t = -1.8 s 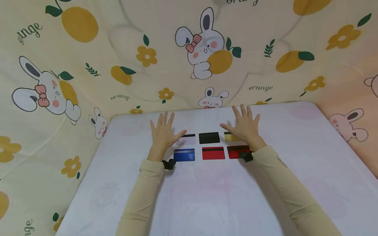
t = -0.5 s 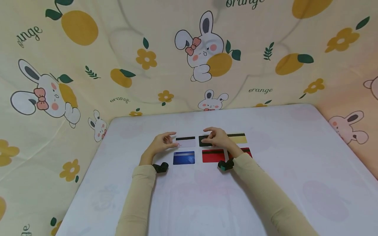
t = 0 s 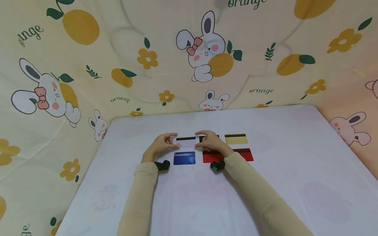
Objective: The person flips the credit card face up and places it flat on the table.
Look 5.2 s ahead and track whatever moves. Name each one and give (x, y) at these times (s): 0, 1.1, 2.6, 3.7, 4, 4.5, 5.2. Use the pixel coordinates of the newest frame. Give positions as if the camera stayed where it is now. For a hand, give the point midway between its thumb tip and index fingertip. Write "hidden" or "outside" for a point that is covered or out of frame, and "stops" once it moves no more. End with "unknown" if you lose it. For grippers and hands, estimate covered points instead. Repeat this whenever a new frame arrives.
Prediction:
left hand: (182, 140) (182, 142) (181, 140) (180, 140) (180, 140) (184, 138) (191, 140)

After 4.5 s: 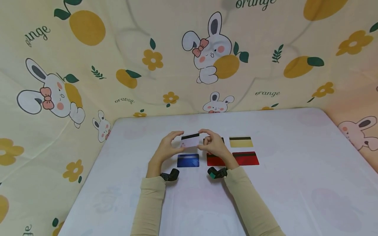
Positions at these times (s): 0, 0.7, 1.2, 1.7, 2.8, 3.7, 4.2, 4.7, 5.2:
left hand: (188, 140) (196, 142) (194, 140) (192, 136) (188, 134) (186, 134) (184, 137) (185, 140) (186, 142)

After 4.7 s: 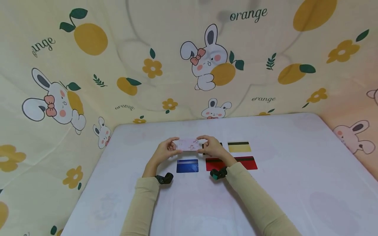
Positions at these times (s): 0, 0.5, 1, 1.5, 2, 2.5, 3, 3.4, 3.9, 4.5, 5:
left hand: (184, 145) (185, 147) (185, 149) (185, 149) (185, 150) (185, 149) (186, 149) (193, 147) (203, 149) (208, 148) (208, 149)
right hand: (200, 145) (200, 147) (200, 149) (200, 150) (200, 150) (201, 150) (208, 147) (215, 147) (223, 147) stops

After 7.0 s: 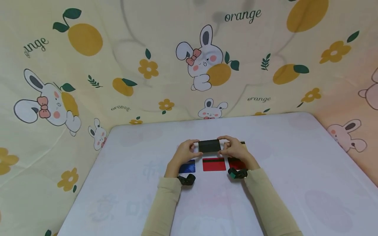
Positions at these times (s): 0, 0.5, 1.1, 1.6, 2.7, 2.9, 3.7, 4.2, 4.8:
left hand: (205, 147) (205, 146) (205, 147) (208, 145) (215, 145) (215, 145) (211, 140) (211, 138) (209, 137)
right hand: (221, 145) (222, 144) (222, 143) (220, 143) (216, 146) (216, 146) (216, 145) (211, 150) (213, 148)

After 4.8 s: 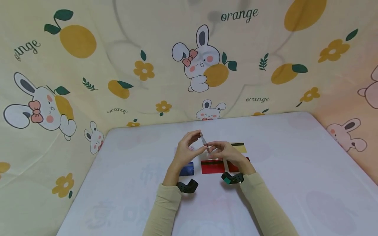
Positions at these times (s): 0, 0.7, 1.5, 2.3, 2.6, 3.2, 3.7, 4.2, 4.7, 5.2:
black VIP card: (205, 142) (206, 142) (206, 141) (207, 141) (208, 142) (208, 145) (208, 147) stops
left hand: (207, 139) (206, 139) (204, 139) (204, 141) (203, 141) (204, 146) (205, 148) stops
right hand: (211, 150) (214, 148) (217, 145) (219, 143) (219, 143) (220, 146) (221, 147) stops

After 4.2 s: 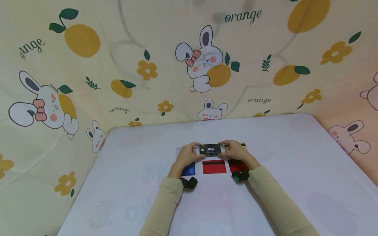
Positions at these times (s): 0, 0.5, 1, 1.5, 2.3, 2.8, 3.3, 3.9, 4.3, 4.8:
left hand: (207, 151) (206, 151) (206, 151) (206, 151) (207, 150) (210, 149) (218, 148) (226, 149) (229, 149) (229, 148)
right hand: (222, 149) (221, 149) (222, 149) (221, 150) (222, 149) (228, 147) (237, 148) (245, 147) stops

